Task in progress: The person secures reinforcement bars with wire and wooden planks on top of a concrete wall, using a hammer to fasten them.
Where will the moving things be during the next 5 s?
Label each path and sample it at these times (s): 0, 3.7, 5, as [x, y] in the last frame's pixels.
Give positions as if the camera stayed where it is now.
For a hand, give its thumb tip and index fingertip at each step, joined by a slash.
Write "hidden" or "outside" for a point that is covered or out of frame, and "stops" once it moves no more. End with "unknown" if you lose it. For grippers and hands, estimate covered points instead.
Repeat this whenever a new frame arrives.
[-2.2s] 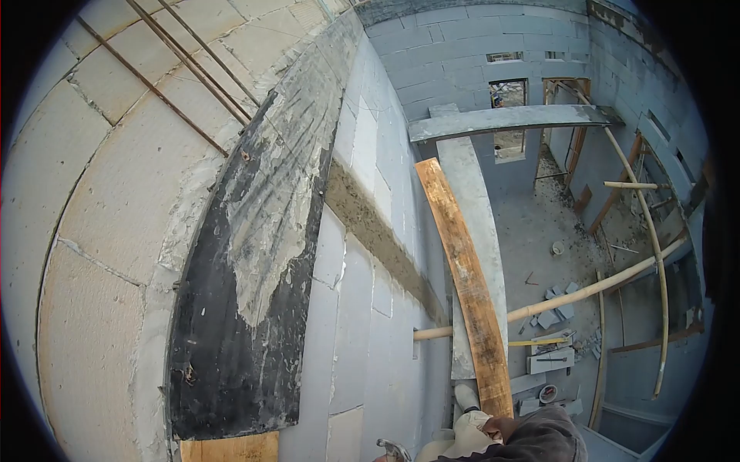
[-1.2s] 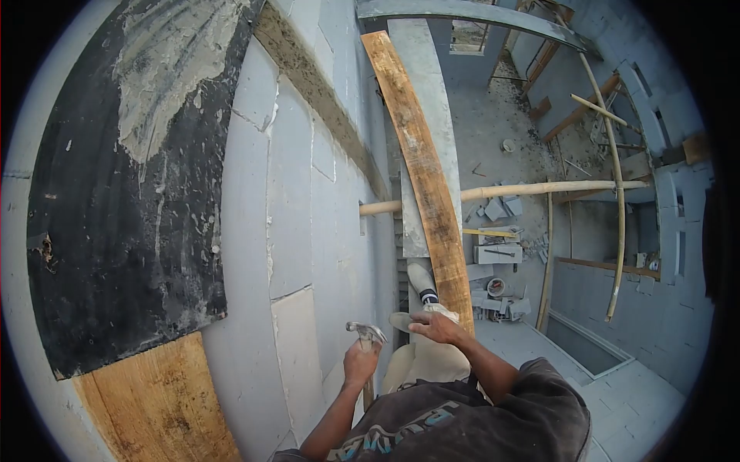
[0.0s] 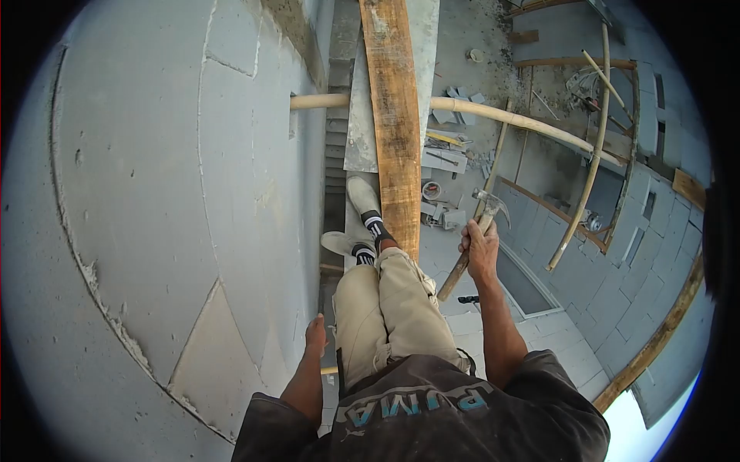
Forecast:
claw hammer with wooden handle: [471, 246] [434, 277] [508, 313]
left hand: [319, 315]/[324, 321] [337, 328]/[335, 331] [334, 318]/[330, 313]
right hand: [471, 220]/[472, 222] [424, 255]/[429, 254] [529, 277]/[539, 260]

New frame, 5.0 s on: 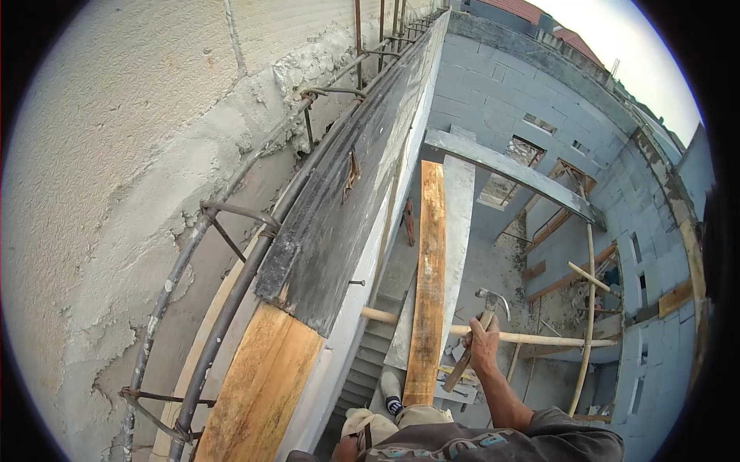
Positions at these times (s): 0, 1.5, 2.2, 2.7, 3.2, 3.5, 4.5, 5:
claw hammer with wooden handle: [473, 341] [553, 248] [507, 418] [534, 401] outside hidden hidden hidden
thin tie wire: hidden [447, 441] [478, 446] [483, 426] [495, 360] hidden hidden [351, 270]
right hand: [473, 319]/[478, 319] [582, 162]/[506, 151] [496, 418]/[485, 397] [532, 426]/[504, 401] unknown

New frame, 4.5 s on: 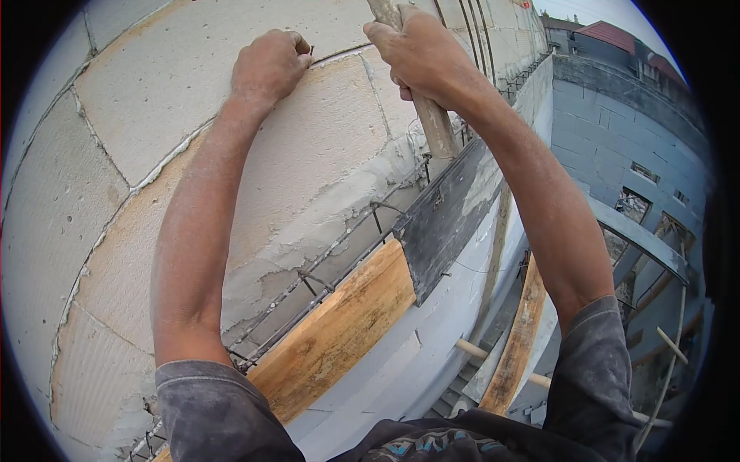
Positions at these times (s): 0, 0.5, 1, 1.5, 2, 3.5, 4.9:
claw hammer with wooden handle: [410, 64] [381, 95] [382, 100] [394, 124] [391, 155] [349, 88] [338, 71]
thin tie wire: hidden [424, 220] [415, 228] [378, 176] [359, 122] [294, 90] [268, 214]
left hand: [303, 54]/[297, 48] [276, 38]/[272, 23] [276, 34]/[272, 20] [308, 50]/[321, 59] [301, 40]/[317, 42] [280, 113]/[284, 104] [286, 126]/[291, 110]
right hand: [370, 45]/[386, 59] [355, 76]/[371, 90] [351, 85]/[368, 97] [362, 110]/[366, 115] [365, 124]/[370, 135] [322, 88]/[333, 85] [317, 81]/[327, 77]

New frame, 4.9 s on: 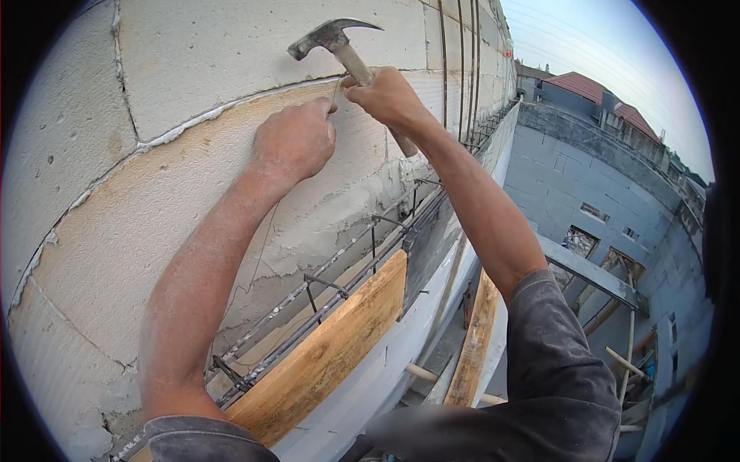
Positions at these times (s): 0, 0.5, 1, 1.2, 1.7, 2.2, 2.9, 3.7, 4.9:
claw hammer with wooden handle: [370, 88] [377, 52] [380, 97] [377, 101] [393, 115] [383, 121] [385, 125] [382, 129] [464, 121]
thin tie wire: [273, 214] [276, 210] [284, 208] [296, 201] [331, 209] [342, 186] [347, 177] [387, 152] [461, 205]
left hand: [320, 126]/[321, 112] [319, 128]/[322, 113] [321, 124]/[321, 108] [335, 117]/[333, 96] [364, 122]/[360, 110] [349, 105]/[338, 117] [345, 96]/[326, 89] [356, 59]/[356, 73] [356, 97]/[361, 82]
right hand: [351, 92]/[355, 91] [346, 60]/[349, 57] [355, 90]/[359, 99] [352, 93]/[350, 96] [370, 109]/[352, 101] [354, 103]/[345, 103] [360, 109]/[349, 104] [367, 113]/[357, 106] [437, 120]/[436, 118]

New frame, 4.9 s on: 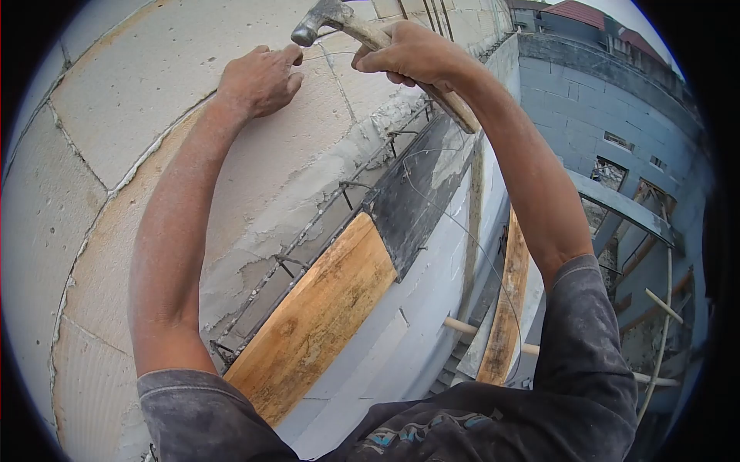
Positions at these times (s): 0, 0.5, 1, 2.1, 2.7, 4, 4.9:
claw hammer with wooden handle: [399, 60] [462, 199] [450, 229] [441, 274] [444, 261] [447, 262] [434, 276]
thin tie wire: [422, 152] [399, 162] [372, 147] [381, 181] [389, 181] [404, 193] [410, 200]
left hand: [286, 74]/[289, 57] [293, 94]/[296, 71] [386, 202]/[361, 191] [390, 195]/[365, 177] [401, 175]/[376, 181] [398, 175]/[382, 174] [385, 173]/[370, 176]
right hand: [363, 69]/[370, 66] [428, 181]/[423, 176] [426, 211]/[418, 209] [426, 255]/[429, 258] [425, 252]/[428, 252] [428, 243]/[434, 248] [424, 254]/[424, 260]

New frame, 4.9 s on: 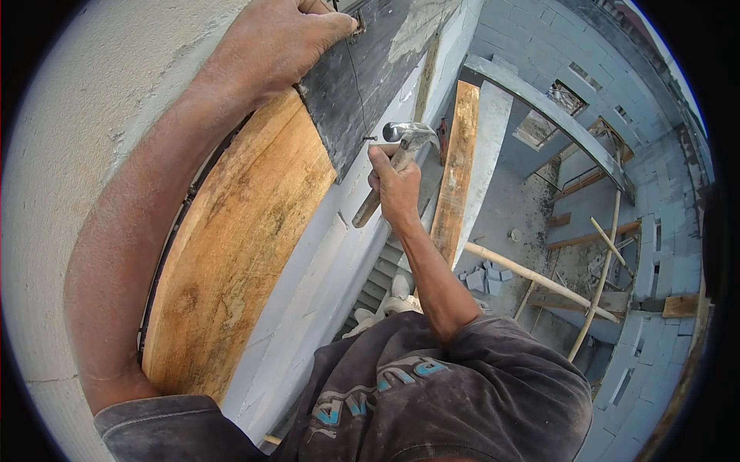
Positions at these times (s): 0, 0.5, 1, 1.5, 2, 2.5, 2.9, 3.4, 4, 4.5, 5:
claw hammer with wooden handle: [386, 177] [411, 142] [390, 176] [407, 151] [401, 166] [389, 184] [399, 159] [405, 163] [389, 171] [401, 160] [420, 151]
left hand: [324, 31]/[299, 37] [353, 27]/[319, 29] [356, 21]/[321, 31] [352, 20]/[320, 32] [351, 26]/[318, 33] [354, 25]/[324, 35] stops
right hand: [374, 147]/[372, 154] [378, 130]/[387, 134] [373, 151]/[375, 157] [380, 131]/[383, 136] [379, 139]/[382, 145] [372, 158]/[372, 157] [377, 133]/[379, 138] [381, 133]/[386, 143] [376, 143]/[381, 143] [378, 129]/[385, 139] [384, 143]/[376, 129]

